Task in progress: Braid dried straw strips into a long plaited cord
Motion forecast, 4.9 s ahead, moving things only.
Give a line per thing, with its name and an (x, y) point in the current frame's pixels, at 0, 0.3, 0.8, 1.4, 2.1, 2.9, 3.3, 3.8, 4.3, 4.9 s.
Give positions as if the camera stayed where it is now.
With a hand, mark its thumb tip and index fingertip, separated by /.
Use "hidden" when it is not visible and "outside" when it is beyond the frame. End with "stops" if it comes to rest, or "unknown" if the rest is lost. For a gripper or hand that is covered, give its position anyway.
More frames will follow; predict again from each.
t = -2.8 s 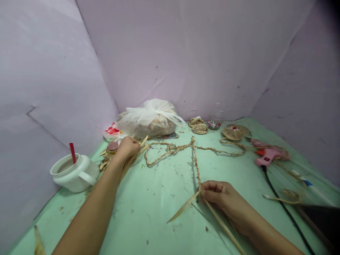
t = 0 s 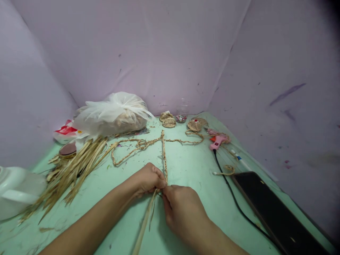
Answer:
left hand: (165, 185)/(165, 187) (163, 184)/(161, 186) (162, 186)/(164, 190) (163, 187)/(164, 186) (177, 182)/(168, 184) (170, 185)/(172, 185) (169, 184)/(165, 186) (170, 187)/(167, 188) (170, 188)/(170, 188) (166, 189)/(170, 192)
right hand: (167, 201)/(163, 200) (168, 173)/(169, 180) (166, 183)/(168, 185) (167, 183)/(168, 183) (168, 181)/(172, 183) (170, 179)/(174, 182) (170, 178)/(170, 180) (176, 184)/(178, 192) (170, 195)/(172, 202) (166, 184)/(170, 192)

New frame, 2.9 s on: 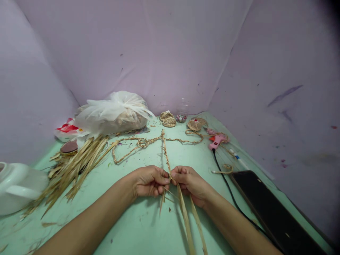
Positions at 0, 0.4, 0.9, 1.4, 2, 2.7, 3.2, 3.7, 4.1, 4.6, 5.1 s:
left hand: (170, 183)/(172, 182) (170, 181)/(165, 183) (170, 185)/(167, 185) (170, 185)/(170, 185) (167, 186)/(170, 189) (164, 189)/(167, 194) (161, 191)/(159, 195) (182, 208)/(183, 209) (175, 184)/(173, 190) (166, 188)/(165, 191) (166, 189)/(166, 192)
right hand: (170, 176)/(174, 179) (170, 176)/(170, 178) (176, 181)/(178, 189) (170, 191)/(171, 199) (166, 181)/(170, 189) (166, 180)/(168, 188) (166, 181)/(166, 186) (168, 182)/(167, 183) (169, 184)/(173, 191) (178, 187)/(176, 191) (176, 193)/(175, 199)

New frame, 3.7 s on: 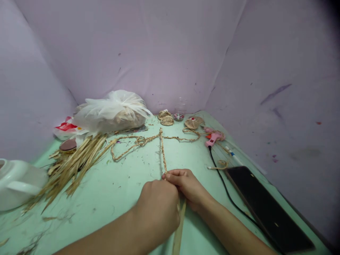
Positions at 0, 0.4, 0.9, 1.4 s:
left hand: (178, 200)/(179, 202) (171, 178)/(170, 184) (163, 184)/(162, 186) (163, 184)/(163, 187)
right hand: (165, 176)/(164, 178) (165, 178)/(169, 185) (175, 182)/(173, 186) (173, 188)/(172, 193)

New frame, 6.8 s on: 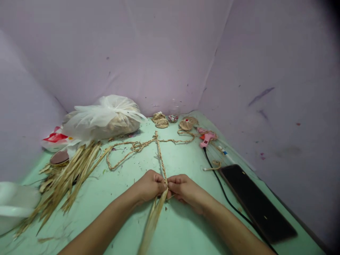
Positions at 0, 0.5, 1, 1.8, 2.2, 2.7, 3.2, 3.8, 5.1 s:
left hand: (168, 190)/(170, 198) (161, 191)/(157, 197) (172, 218)/(175, 211) (164, 191)/(161, 198) (166, 195)/(163, 198) (167, 197)/(163, 200) (170, 195)/(164, 199) (171, 195)/(161, 199) (170, 195)/(160, 200)
right hand: (166, 186)/(168, 193) (164, 188)/(167, 188) (164, 188)/(167, 189) (165, 191)/(166, 189) (174, 195)/(172, 200) (169, 207)/(171, 214) (166, 189)/(164, 191) (279, 230)/(261, 208) (196, 177)/(190, 170)

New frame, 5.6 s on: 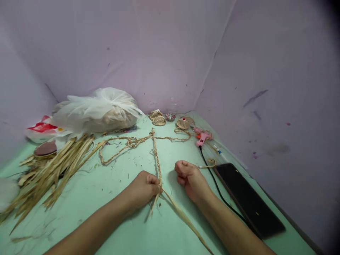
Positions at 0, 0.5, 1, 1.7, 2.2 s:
left hand: (162, 190)/(154, 193) (164, 190)/(158, 195) (155, 193)/(149, 204) (152, 178)/(154, 175) (165, 191)/(157, 197)
right hand: (175, 163)/(183, 172) (159, 187)/(163, 194) (159, 186)/(158, 192) (158, 191)/(159, 192) (157, 190)/(156, 191)

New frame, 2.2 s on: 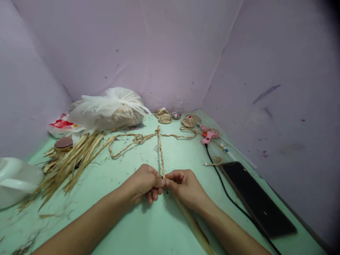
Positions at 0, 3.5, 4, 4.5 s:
bundle of dried straw strips: (70, 165) hidden (79, 159) (64, 171)

